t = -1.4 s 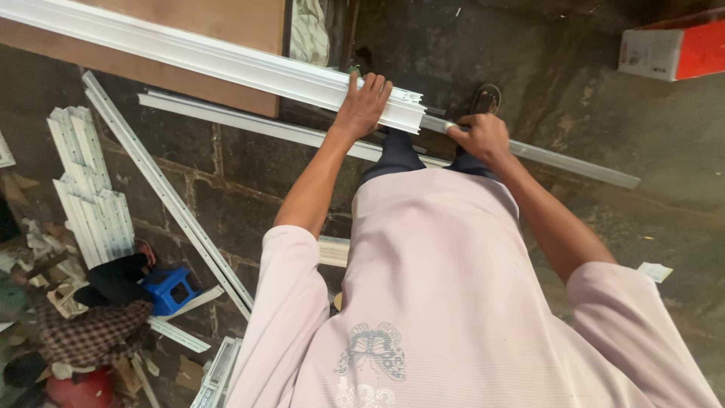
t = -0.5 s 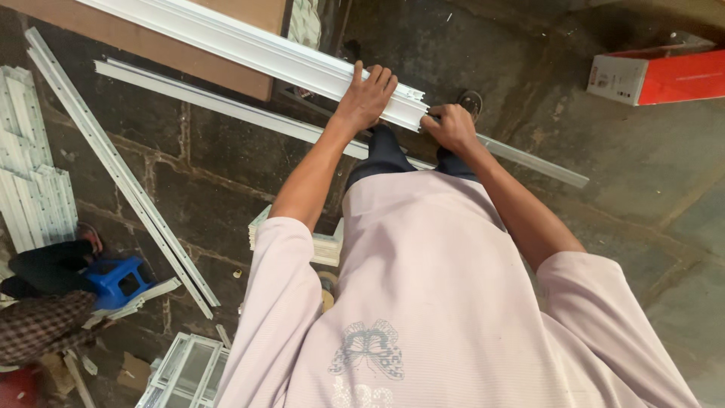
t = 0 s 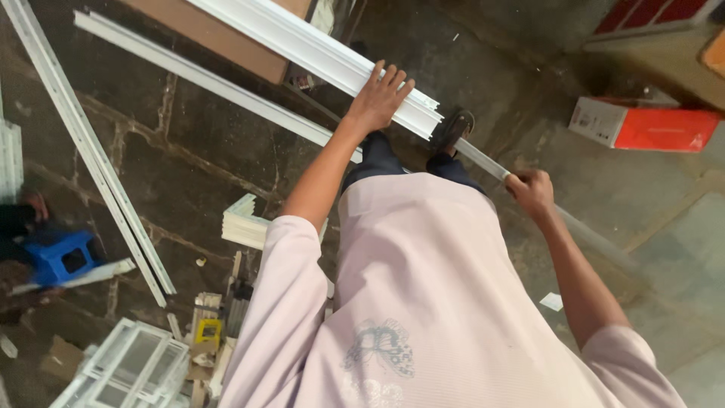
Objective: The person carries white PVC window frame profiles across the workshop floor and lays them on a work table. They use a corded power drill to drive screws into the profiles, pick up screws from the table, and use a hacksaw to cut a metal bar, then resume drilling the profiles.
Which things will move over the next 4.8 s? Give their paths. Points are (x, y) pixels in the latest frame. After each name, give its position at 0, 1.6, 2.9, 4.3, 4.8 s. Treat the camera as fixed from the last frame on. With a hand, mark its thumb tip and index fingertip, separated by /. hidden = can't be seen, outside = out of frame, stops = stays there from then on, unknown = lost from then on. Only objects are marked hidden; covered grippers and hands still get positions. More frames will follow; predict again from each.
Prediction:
long white PVC profile: (312, 51) (222, 25) stops
grey metal channel bar: (544, 204) outside stops
left hand: (395, 101)/(418, 73) (283, 193)/(269, 192) outside outside (139, 24)/(150, 20)
right hand: (499, 170)/(501, 178) outside outside unknown

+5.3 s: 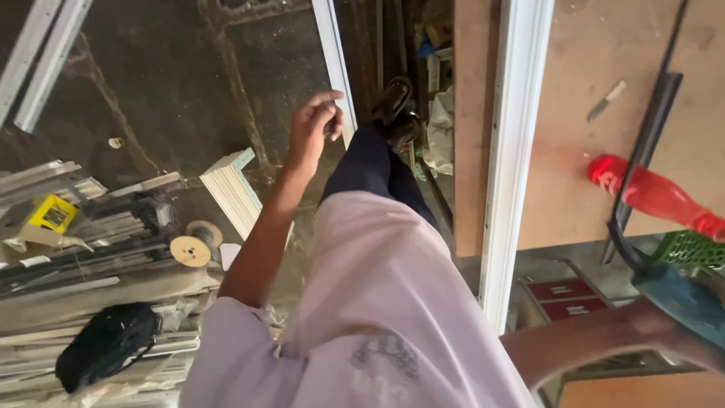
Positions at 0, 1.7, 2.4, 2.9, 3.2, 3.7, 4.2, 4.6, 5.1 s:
long white PVC profile: (515, 130) (515, 130) (515, 130) (515, 130) (515, 130) (515, 130) (515, 130) (480, 180) (464, 172)
teal corded power drill: (683, 300) (457, 288) (414, 326) (416, 319) (441, 337) (454, 350) (474, 355) stops
small metal screws: (333, 119) hidden (465, 243) (474, 270) (463, 286) (460, 295) hidden hidden hidden
left hand: (332, 107)/(342, 97) outside (476, 247)/(466, 246) (485, 270)/(473, 265) (473, 291)/(461, 289) (463, 296)/(462, 303) (457, 298)/(451, 299) (484, 171)/(503, 151) (488, 137)/(485, 126)
right hand: (724, 356)/outside (444, 311)/(441, 284) (395, 347)/(409, 337) (394, 332)/(418, 329) (427, 344)/(439, 345) (449, 357)/(457, 355) (471, 361)/(477, 358) (477, 357)/(484, 358) (477, 365)/(479, 362)

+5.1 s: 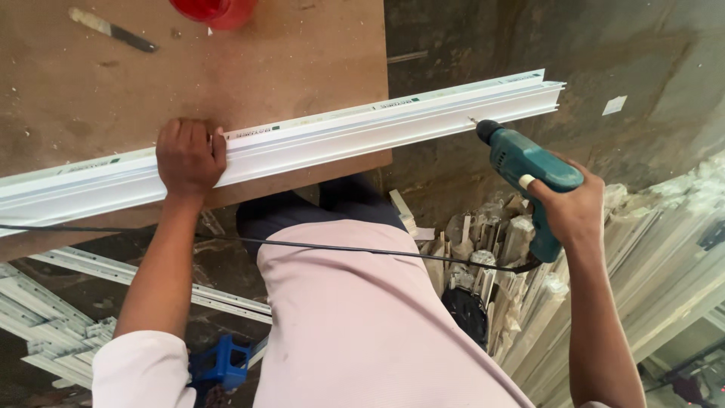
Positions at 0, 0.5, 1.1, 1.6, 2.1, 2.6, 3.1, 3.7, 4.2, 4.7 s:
long white PVC profile: (272, 150) (273, 156) (273, 162) (278, 160) (278, 158) (284, 153) (278, 150) (239, 145) (232, 141) (231, 143)
teal corded power drill: (530, 167) (532, 164) (532, 161) (533, 164) (531, 161) (532, 161) (535, 161) (559, 163) (558, 163) (550, 158)
left hand: (219, 131)/(206, 139) (220, 134)/(209, 139) (217, 138)/(206, 147) (219, 137)/(207, 147) (217, 137)/(207, 147) (218, 134)/(207, 146) (219, 132)/(207, 143) (200, 121)/(189, 131) stops
right hand: (532, 181)/(542, 156) (532, 185)/(540, 164) (536, 186)/(545, 164) (538, 185)/(552, 166) (537, 183)/(546, 167) (537, 181)/(546, 164) (542, 176)/(551, 162) (515, 179)/(526, 157) (508, 176)/(520, 152) (508, 165)/(520, 143)

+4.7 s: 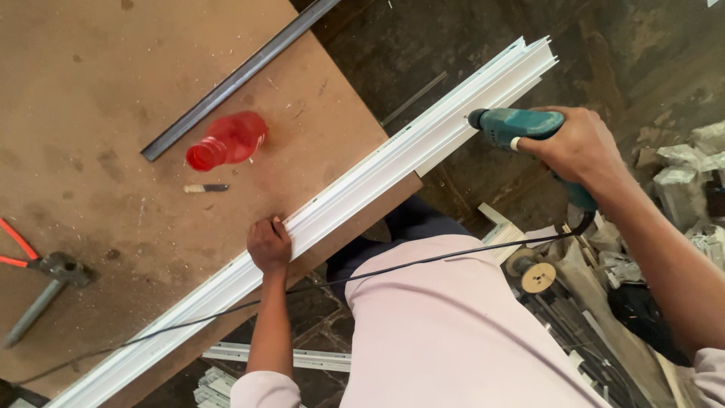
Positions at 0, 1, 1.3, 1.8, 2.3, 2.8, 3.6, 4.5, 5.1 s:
long white PVC profile: (306, 227) (317, 215) (298, 230) (309, 226) (318, 208) (324, 184) (305, 192) (245, 255) (245, 255)
teal corded power drill: (520, 127) (485, 177) (356, 131) (329, 123) stops
red plastic bottle: (230, 141) (230, 141) (230, 141) (230, 141) (230, 141) (230, 141) (230, 141) (230, 141) outside
left hand: (276, 218)/(274, 228) (290, 206)/(283, 209) (338, 131)/(328, 137) (466, 83)/(429, 114) (455, 98)/(439, 80) (490, 119)/(449, 113) (484, 127)/(447, 120) (214, 236)/(240, 206) (264, 333)/(263, 325)
right hand: (521, 144)/(529, 117) (490, 194)/(492, 162) (362, 140)/(359, 141) (533, 24)/(538, 44) (518, 53)/(519, 56) (536, 57)/(538, 56) (535, 56)/(537, 57) (282, 122)/(261, 47) outside

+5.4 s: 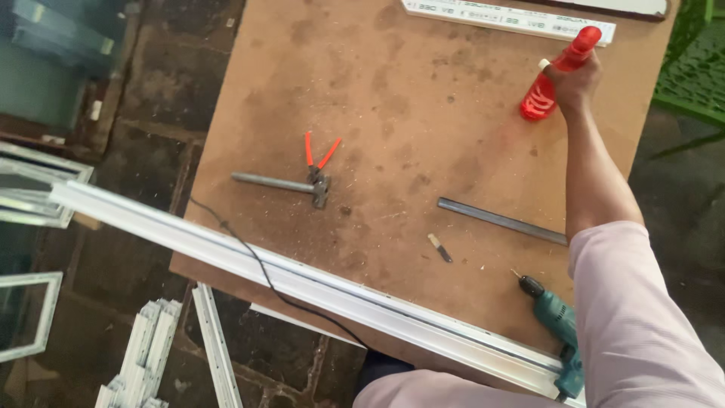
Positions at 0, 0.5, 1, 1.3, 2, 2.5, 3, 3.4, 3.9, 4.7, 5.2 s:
long white PVC profile: (328, 292) (328, 292) (328, 292) (328, 292) (328, 292) (328, 292) (328, 292) (328, 292) (328, 292) (346, 302) (322, 292)
teal corded power drill: (555, 317) (555, 317) (562, 309) (564, 313) outside (369, 407) (313, 371) (291, 351) (284, 348) stops
red plastic bottle: (557, 75) (570, 82) hidden hidden hidden hidden hidden hidden hidden hidden hidden
small metal screws: hidden hidden hidden hidden (375, 325) (349, 327) (344, 310) (345, 309) (343, 312) hidden hidden
left hand: (332, 362)/(335, 359) (353, 298)/(354, 298) (370, 361)/(374, 357) (377, 356)/(382, 348) (368, 322)/(375, 318) (342, 319)/(348, 318) (341, 308)/(335, 306) (343, 308)/(340, 308) (342, 315)/(339, 312) (306, 302)/(312, 291) (309, 295)/(310, 290)
right hand: (535, 55)/(562, 40) (591, 226)/(635, 219) (566, 316)/(559, 316) (565, 321)/(574, 314) outside/(423, 403) outside/(388, 392) (311, 403)/(334, 369) (292, 383)/(319, 351) (282, 380)/(312, 349) stops

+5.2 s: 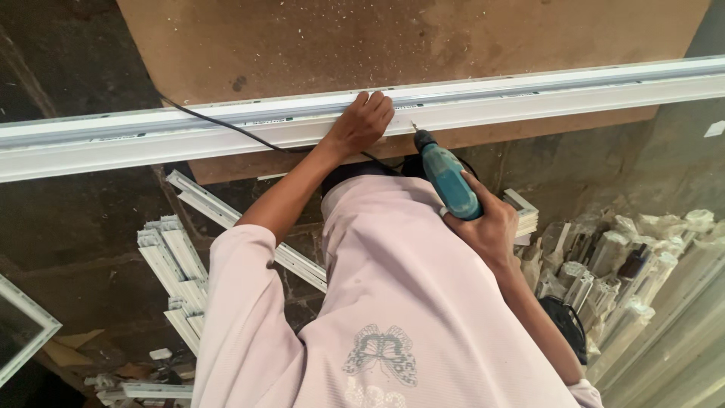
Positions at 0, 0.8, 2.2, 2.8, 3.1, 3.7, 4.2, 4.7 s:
long white PVC profile: (368, 113) (361, 117) (366, 141) (368, 144) (368, 143) (368, 143) (355, 129) (340, 104)
teal corded power drill: (449, 180) (449, 180) (455, 186) (455, 184) (454, 182) (453, 176) (450, 163) (481, 180)
left hand: (382, 119)/(380, 113) (389, 125)/(397, 93) (397, 156)/(400, 116) (397, 157)/(399, 116) (398, 133)/(399, 114) (399, 154)/(399, 117) (393, 147)/(398, 105) (309, 136)/(293, 102)
right hand: (444, 212)/(464, 169) (442, 211)/(465, 169) (449, 219)/(470, 173) (450, 219)/(467, 171) (450, 218)/(466, 170) (452, 214)/(466, 163) (444, 193)/(460, 148) (481, 208)/(494, 169)

